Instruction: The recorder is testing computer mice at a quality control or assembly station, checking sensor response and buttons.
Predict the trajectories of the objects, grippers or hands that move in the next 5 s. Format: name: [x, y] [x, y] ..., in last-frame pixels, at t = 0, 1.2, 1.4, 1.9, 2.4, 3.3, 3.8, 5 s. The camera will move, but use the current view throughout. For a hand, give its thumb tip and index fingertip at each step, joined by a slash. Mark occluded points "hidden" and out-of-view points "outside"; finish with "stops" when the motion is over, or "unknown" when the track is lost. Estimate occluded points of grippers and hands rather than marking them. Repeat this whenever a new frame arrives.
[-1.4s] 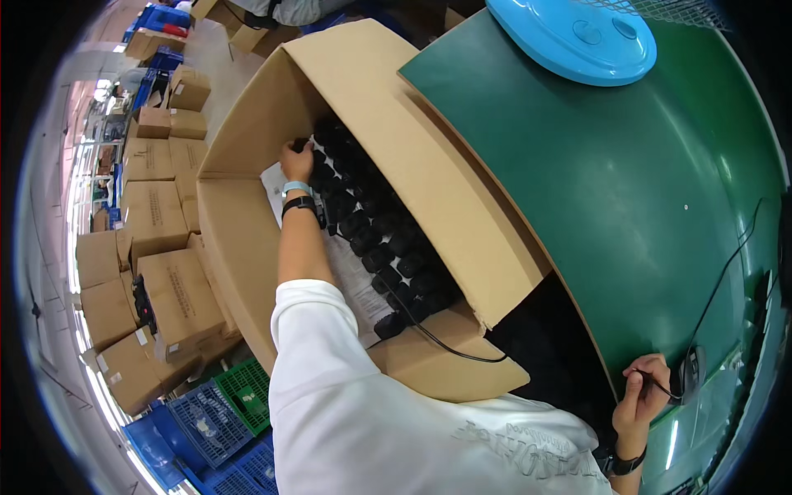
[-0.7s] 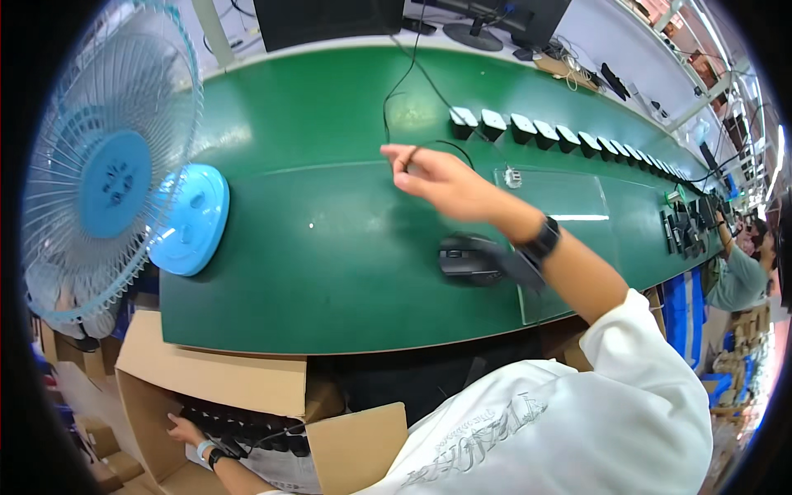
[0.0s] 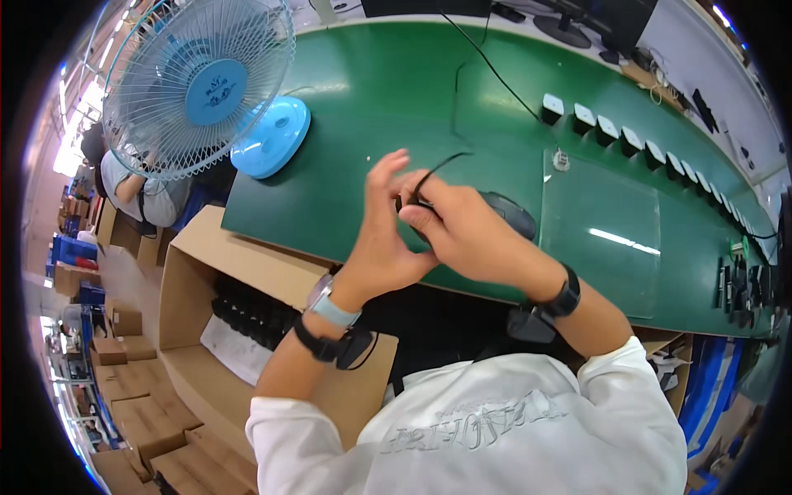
black wireless mouse: [507, 217] [507, 217] [507, 217] [494, 218] [441, 215] [501, 220] stops
black charging cable: [455, 111] [463, 154] [463, 157] [467, 163] [468, 161] [448, 173] [450, 172] [424, 210]
black mouse charging dock: [406, 205] [398, 247] [400, 248] [397, 233] [411, 238] [382, 242] [379, 246] [382, 333]
left hand: [445, 237]/[410, 159] [423, 248]/[397, 232] [425, 253]/[403, 234] [379, 217]/[411, 200] [424, 262]/[406, 215] [402, 264]/[391, 232] [394, 272]/[386, 240] [374, 327]/[360, 314]
right hand: [412, 210]/[414, 205] [416, 236]/[421, 228] [413, 237]/[418, 227] [486, 237]/[492, 195] [443, 232]/[453, 187] [506, 237]/[505, 199] [465, 275]/[455, 251] [373, 325]/[375, 313]

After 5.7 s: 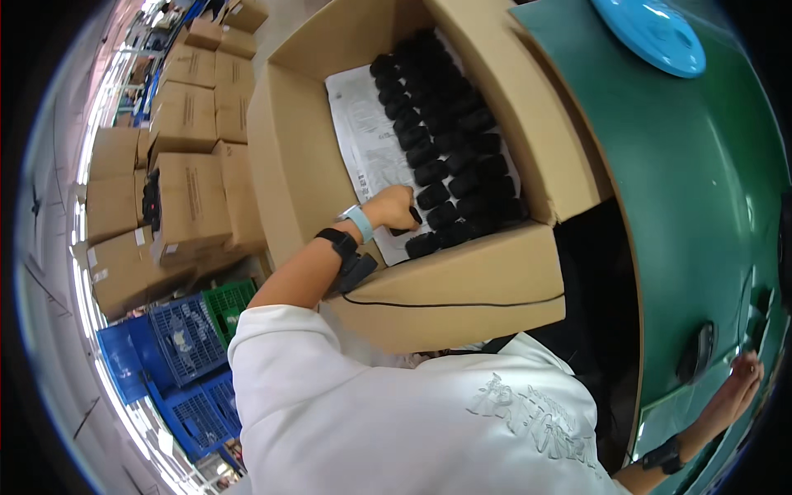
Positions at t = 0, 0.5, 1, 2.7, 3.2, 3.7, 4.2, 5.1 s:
black wireless mouse: [698, 351] [698, 351] [698, 351] [696, 348] [711, 326] [708, 331] [691, 340] [695, 342]
black charging cable: hidden hidden [760, 231] [746, 315] [757, 292] [751, 302] [728, 293] [712, 356]
black mouse charging dock: hidden hidden hidden [649, 246] [654, 261] [646, 257] [652, 269] [654, 294]
left hand: [413, 228]/[406, 206] [406, 231]/[401, 219] [409, 122]/[388, 117] [702, 306]/[694, 298] [701, 304]/[706, 281] [680, 340]/[703, 290] [678, 313]/[691, 287] [671, 324]/[694, 307]
right hand: [753, 376]/[751, 361] [752, 313]/[743, 301] [759, 279]/[766, 273] [695, 345]/[712, 339] [721, 349]/[737, 317] [692, 338]/[737, 348] [685, 350]/[719, 339] [704, 331]/[706, 325]

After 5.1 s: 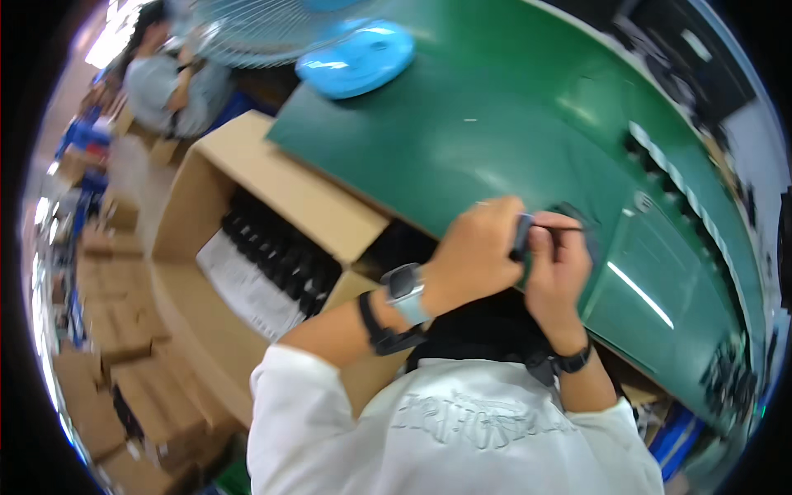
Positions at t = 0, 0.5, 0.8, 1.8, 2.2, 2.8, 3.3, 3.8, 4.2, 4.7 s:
black wireless mouse: [574, 225] [574, 225] [574, 225] [574, 225] [574, 225] [574, 225] [580, 233] [548, 215] [548, 218] [558, 246]
black charging cable: [577, 229] [603, 134] [607, 110] [562, 143] [575, 154] [565, 153] [573, 167] [571, 165] [570, 163] [561, 157]
black mouse charging dock: [522, 236] [233, 269] [290, 307] hidden hidden hidden hidden hidden hidden hidden
black mouse charging dock: hidden hidden hidden [486, 252] [519, 251] [498, 242] [512, 220] [512, 225] [506, 214] [473, 230]
left hand: [516, 248]/[517, 218] [242, 276]/[226, 257] [294, 318]/[284, 303] [389, 284]/[361, 209] [534, 279]/[534, 230] [520, 270]/[508, 236] [501, 215]/[520, 203] [511, 250]/[509, 204] [494, 232]/[504, 195] [489, 259]/[487, 232]
right hand: [542, 223]/[544, 217] [628, 118]/[628, 115] [639, 121]/[639, 115] [506, 258]/[505, 253] [548, 248]/[545, 237] [513, 238]/[515, 228] [579, 243]/[585, 215] [534, 242]/[569, 192] [519, 252]/[569, 194] [553, 270]/[559, 225]

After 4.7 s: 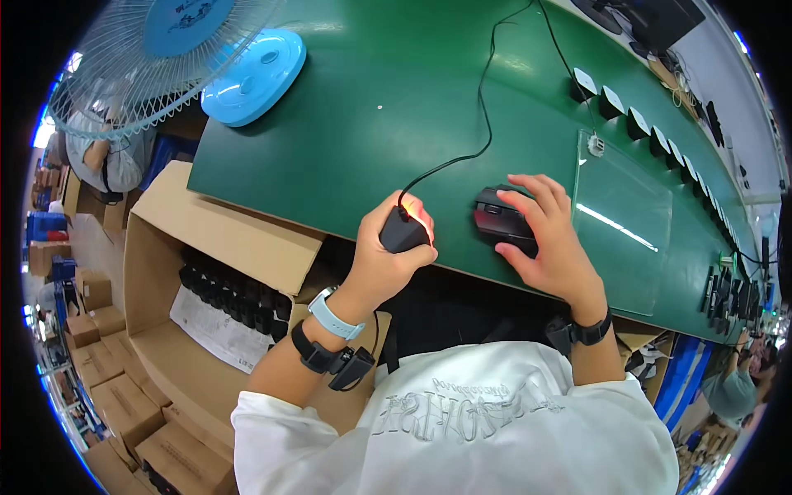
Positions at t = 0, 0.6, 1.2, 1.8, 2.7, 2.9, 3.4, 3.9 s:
black charging cable: [486, 121] [482, 117] [509, 69] [529, 53] [432, 122] [435, 114] [463, 119] [472, 126]
black mouse charging dock: [403, 230] [413, 241] [361, 233] [231, 341] hidden hidden hidden hidden
black mouse charging dock: [582, 85] [582, 85] [582, 85] [524, 132] [393, 243] [412, 238] [415, 249] [401, 236]
left hand: [433, 254]/[421, 227] [438, 243]/[423, 222] [375, 233]/[361, 213] [243, 344]/[230, 340] [380, 286]/[336, 212] [444, 256]/[427, 195] [453, 266]/[419, 240] [436, 250]/[413, 226]
right hand: [507, 246]/[501, 198] [418, 242]/[430, 225] [489, 132]/[492, 130] [568, 61]/[571, 59] [419, 245]/[421, 239] [426, 245]/[425, 235] [441, 233]/[438, 225] [482, 236]/[488, 202]

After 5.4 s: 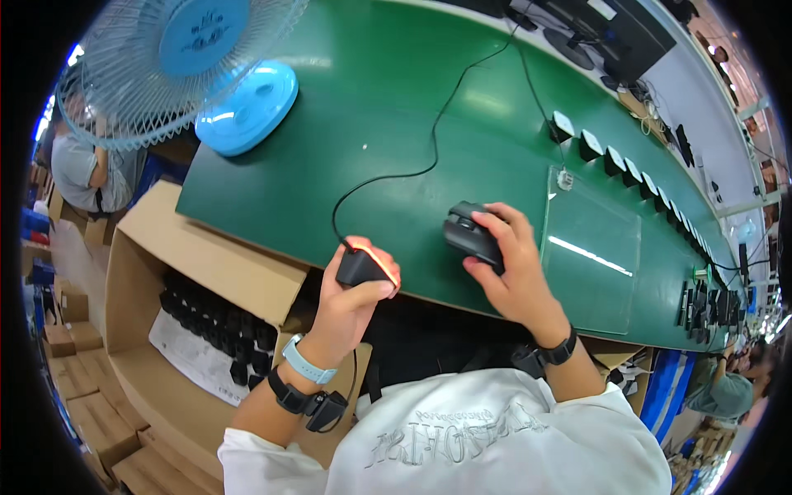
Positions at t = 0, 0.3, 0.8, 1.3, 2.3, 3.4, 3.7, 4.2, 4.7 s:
black wireless mouse: [475, 236] [490, 251] stops
black charging cable: [434, 134] [427, 156] [441, 165] [451, 150] [510, 101] [488, 104] [472, 111] [457, 153] [475, 155]
black mouse charging dock: [364, 267] [364, 279] [383, 290] [260, 279] [229, 358] [228, 360] [228, 356] hidden hidden
black mouse charging dock: [561, 126] [561, 126] [561, 126] [561, 126] [560, 104] [553, 127] [537, 140] [442, 288] [423, 278]
left hand: [386, 293]/[373, 251] [391, 305]/[379, 275] [402, 295]/[391, 277] [290, 281]/[257, 259] [235, 365]/[223, 354] [238, 365]/[210, 366] [229, 357]/[208, 354] [456, 296]/[452, 228] [453, 292]/[431, 272]
right hand: [474, 263]/[480, 216] [491, 268]/[495, 229] [387, 299]/[396, 276] [455, 112]/[457, 114] [553, 110]/[556, 105] [559, 138]/[551, 125] [542, 154]/[536, 153] [443, 285]/[441, 281] [450, 265]/[452, 254]

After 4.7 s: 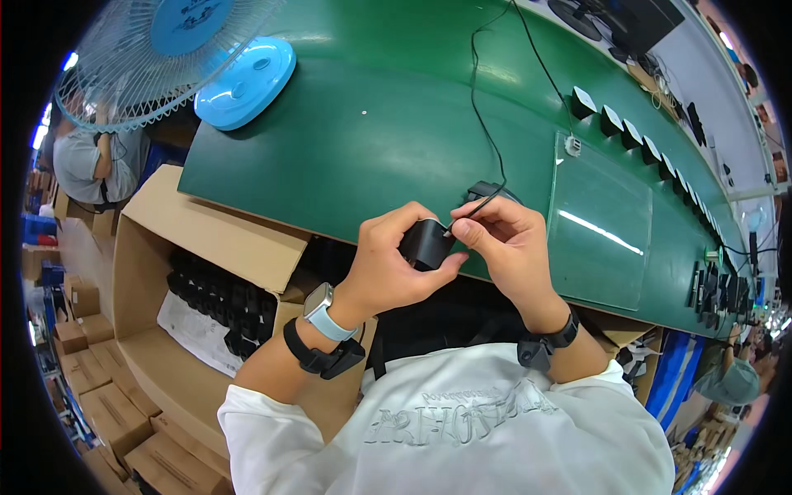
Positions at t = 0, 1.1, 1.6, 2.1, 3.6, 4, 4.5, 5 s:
black wireless mouse: [493, 197] [511, 197] [467, 191] [502, 195] [459, 200] [477, 217] [499, 209] [499, 209]
black charging cable: [478, 114] [483, 114] [485, 107] [490, 126] [484, 123] [479, 126] [547, 104] [567, 134]
black mouse charging dock: [427, 244] [422, 195] [435, 205] [421, 198] [414, 201] [400, 226] [371, 208] [507, 295]
left hand: [457, 258]/[435, 236] [409, 192]/[431, 170] [440, 235]/[424, 180] [415, 206]/[419, 177] [411, 231]/[413, 179] [416, 238]/[405, 218] [390, 206]/[375, 188] [460, 286]/[479, 240]
right hand: [454, 228]/[456, 217] [500, 197]/[508, 161] [460, 217]/[484, 151] [489, 216]/[512, 161] [446, 239]/[501, 166] [473, 238]/[473, 204] [425, 154]/[432, 159] [467, 299]/[493, 248]

